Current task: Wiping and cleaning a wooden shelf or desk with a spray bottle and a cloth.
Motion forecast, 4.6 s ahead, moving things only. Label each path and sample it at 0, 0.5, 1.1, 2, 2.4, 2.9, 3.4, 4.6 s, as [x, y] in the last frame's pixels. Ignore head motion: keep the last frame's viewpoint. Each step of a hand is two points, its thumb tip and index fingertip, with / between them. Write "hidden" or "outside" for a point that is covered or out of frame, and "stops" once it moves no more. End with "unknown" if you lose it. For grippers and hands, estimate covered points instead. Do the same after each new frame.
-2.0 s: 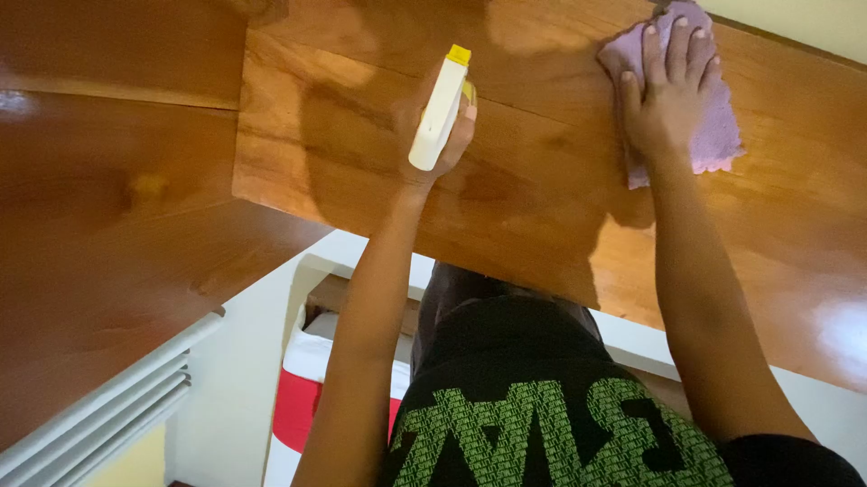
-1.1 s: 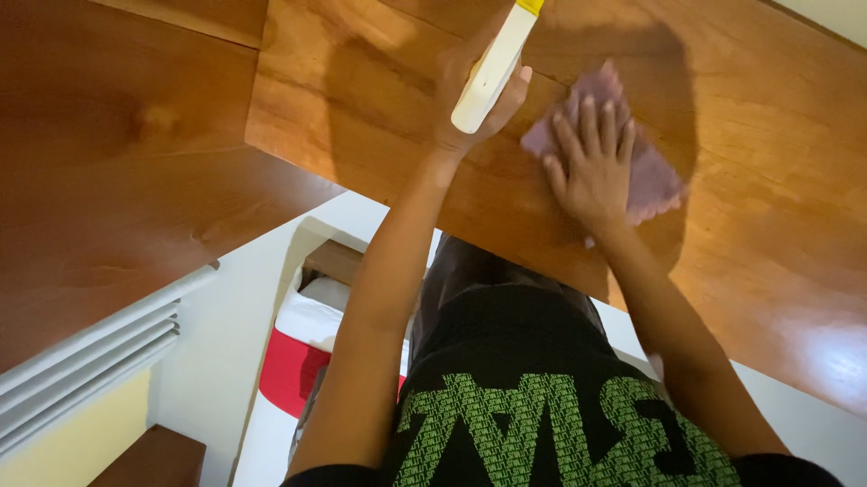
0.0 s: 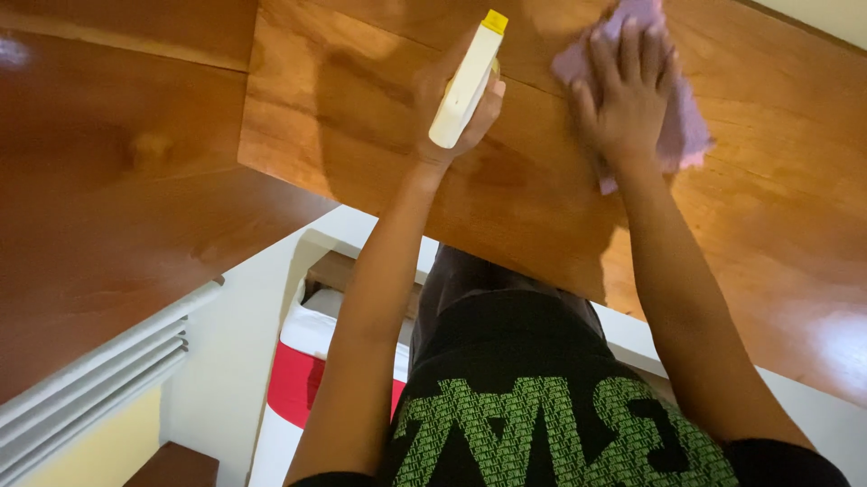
yellow spray bottle with white trigger head: [469, 80] [470, 77] [478, 72] [488, 55] [489, 68] [427, 115] [369, 145] [330, 150]
purple cleaning cloth: [634, 95] [653, 143] [681, 140] [603, 139] [596, 90] [583, 165] [563, 171] [493, 112]
left hand: [498, 87]/[489, 28] [496, 83]/[497, 45] [506, 78]/[506, 16] [520, 61]/[519, 5] [524, 62]/[522, 39] [452, 111]/[448, 100] [389, 137]/[363, 108] [344, 148]/[304, 110]
right hand: [575, 80]/[599, 29] [599, 127]/[624, 84] [627, 122]/[659, 78] [542, 140]/[558, 92] [531, 75]/[541, 27] [526, 179]/[524, 136] [511, 206]/[503, 163] [439, 141]/[427, 104]

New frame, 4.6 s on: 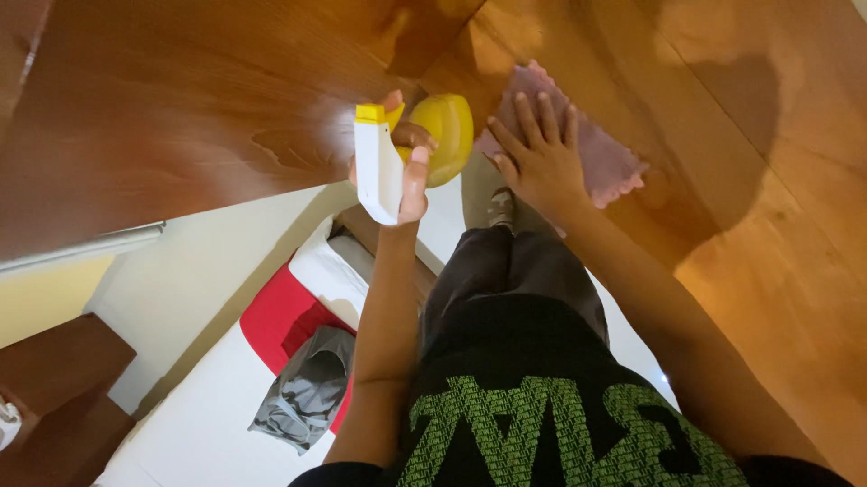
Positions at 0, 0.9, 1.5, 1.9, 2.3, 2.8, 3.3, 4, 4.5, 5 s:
yellow spray bottle with white trigger head: [406, 149] [505, 12] outside outside outside outside outside outside outside outside
purple cleaning cloth: [558, 142] [632, 23] outside outside outside outside [703, 37] [641, 73] outside [751, 21]
left hand: [420, 151]/[392, 102] [530, 14]/outside outside outside outside outside outside outside outside outside
right hand: [495, 155]/[494, 115] [580, 11]/outside outside outside outside outside [648, 16]/outside [582, 60]/[600, 14] outside outside

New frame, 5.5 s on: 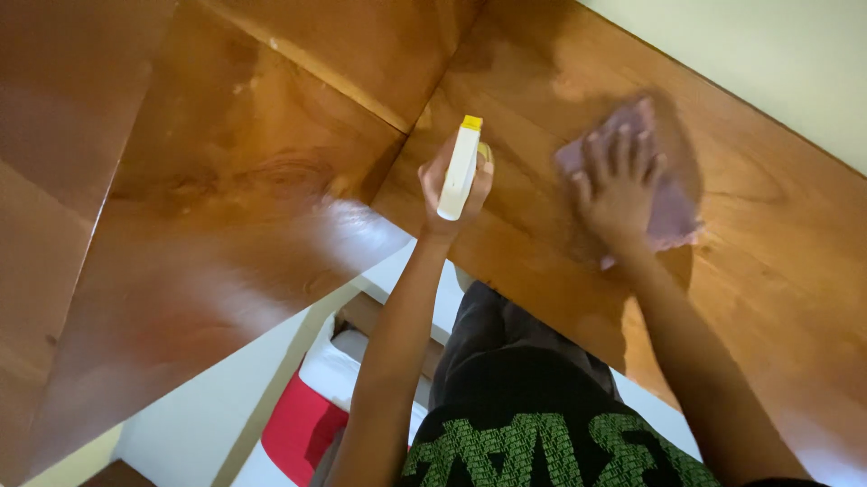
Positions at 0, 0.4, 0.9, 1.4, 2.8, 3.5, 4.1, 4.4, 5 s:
yellow spray bottle with white trigger head: [461, 168] [465, 180] [434, 202] [429, 205] [415, 194] [414, 190] [411, 193] [409, 193] [421, 201]
purple cleaning cloth: [630, 183] [582, 110] [550, 125] [531, 126] [555, 182] [558, 178] [519, 215] [518, 262] [599, 193]
left hand: [490, 160]/[485, 165] [483, 180]/[470, 137] [450, 199]/[426, 164] [447, 202]/[421, 164] [436, 194]/[421, 155] [438, 187]/[416, 156] [436, 190]/[413, 162] [434, 189]/[410, 160] [439, 197]/[428, 160]
right hand: [577, 178]/[591, 137] [528, 111]/[534, 73] [500, 139]/[504, 104] [479, 137]/[490, 92] [509, 187]/[514, 148] [507, 175]/[520, 136] [469, 229]/[471, 192] [465, 282]/[465, 242] [547, 182]/[561, 149]

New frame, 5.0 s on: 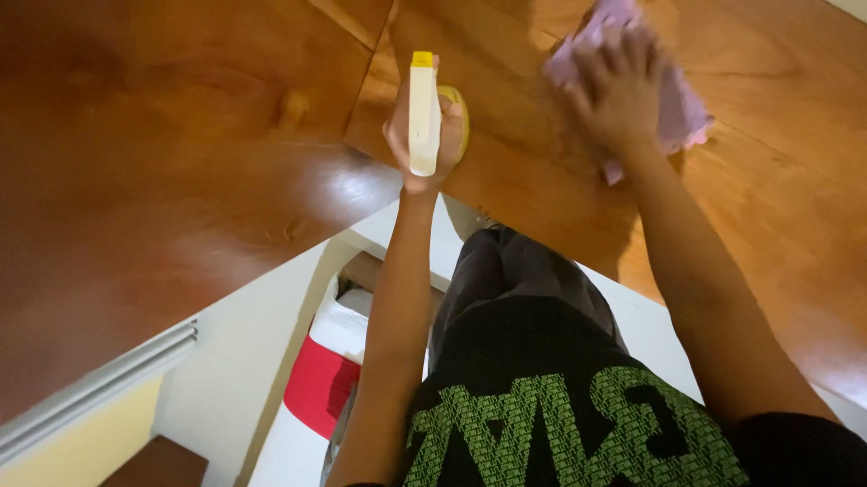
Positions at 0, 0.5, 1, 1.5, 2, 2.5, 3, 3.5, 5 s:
yellow spray bottle with white trigger head: [429, 116] [431, 104] [427, 106] [549, 101] [575, 69] [569, 81] [567, 84] [565, 73] [538, 58]
purple cleaning cloth: [627, 88] [625, 139] [642, 120] [687, 103] [696, 123] [772, 79] [692, 120] [784, 99] [738, 111]
left hand: [449, 109]/[432, 61] [458, 80]/[449, 87] [444, 102]/[430, 60] [570, 99]/[581, 53] [593, 69]/[610, 19] [594, 81]/[604, 34] [593, 83]/[602, 34] [592, 74]/[598, 20] [561, 54]/outside
right hand: [566, 84]/[577, 44] [562, 137]/[580, 92] [589, 112]/[611, 68] [636, 83]/[668, 36] [638, 106]/[663, 61] [719, 50]/outside [627, 104]/[680, 62] [742, 58]/[781, 14] [714, 78]/[719, 49]

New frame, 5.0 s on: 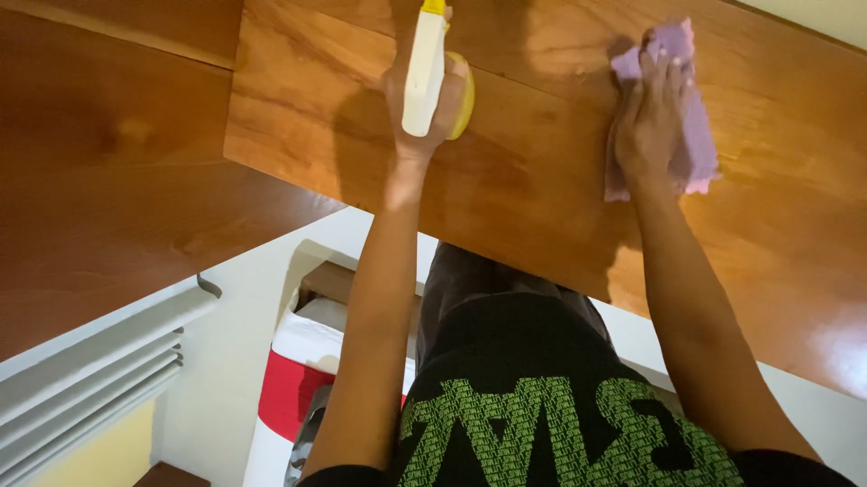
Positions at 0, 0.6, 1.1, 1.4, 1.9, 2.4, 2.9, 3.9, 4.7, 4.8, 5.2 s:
yellow spray bottle with white trigger head: [429, 73] [435, 67] [433, 71] [433, 67] [435, 72] [431, 76] [433, 75] [428, 81] [449, 73] [446, 73] [434, 68]
purple cleaning cloth: [664, 115] [618, 152] [709, 95] [648, 127] [596, 94] [694, 81] [553, 162] [567, 93] [587, 52] [609, 51] [722, 93]
left hand: [456, 68]/[442, 15] [463, 66]/[451, 7] [460, 70]/[448, 8] [463, 64]/[452, 22] [462, 66]/[450, 18] [458, 66]/[447, 26] [464, 59]/[459, 46] [461, 60]/[450, 47] [481, 73]/[459, 22] [474, 72]/[458, 17] [461, 66]/[448, 14]
right hand: [635, 82]/[644, 52] [562, 152]/[571, 109] [673, 54]/[707, 15] [594, 115]/[622, 70] [530, 104]/[533, 54] [638, 63]/[660, 7] [495, 176]/[501, 131] [504, 82]/[518, 35] [527, 20]/outside [551, 22]/outside [685, 65]/[719, 21]

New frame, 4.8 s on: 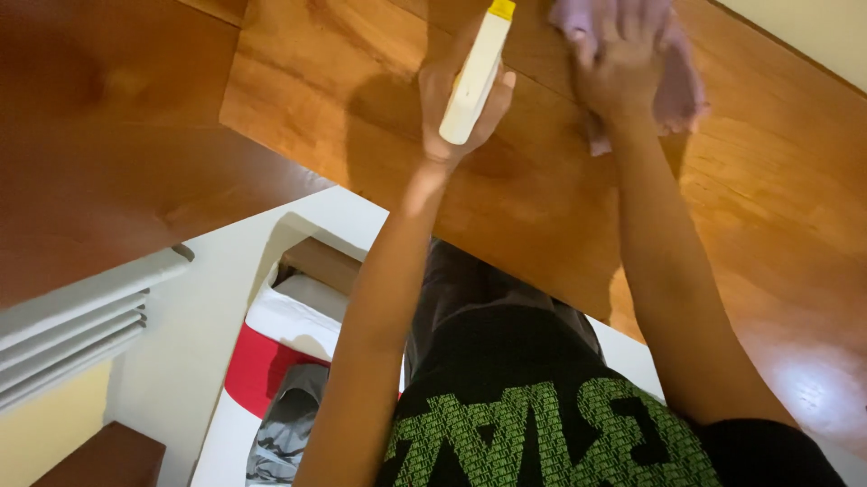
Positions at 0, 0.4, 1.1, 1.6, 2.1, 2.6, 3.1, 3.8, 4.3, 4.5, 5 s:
yellow spray bottle with white trigger head: [477, 74] [464, 68] [455, 62] [445, 69] [455, 78] [401, 114] [393, 132] [386, 125] [374, 114] [379, 111] [461, 97]
purple cleaning cloth: [633, 70] [735, 125] [672, 141] [660, 149] [647, 127] [535, 163] [582, 224] [542, 190] [612, 148] [598, 143] [585, 161]
left hand: [506, 77]/[499, 17] [492, 69]/[488, 12] [480, 58]/outside [475, 62]/[470, 33] [489, 44]/[478, 51] [412, 96]/[410, 83] [414, 115]/[408, 108] [424, 113]/[417, 115] [400, 103]/[395, 106] [406, 99]/[401, 73] [485, 104]/[484, 50]
right hand: [579, 33]/outside [703, 92]/[741, 53] [612, 132]/[639, 85] [602, 139]/[632, 94] [602, 90]/[634, 47] [480, 164]/[490, 122] [526, 232]/[524, 201] [493, 187]/[501, 149] [574, 103]/[602, 66] [557, 106]/[580, 64] [536, 154]/[547, 116]

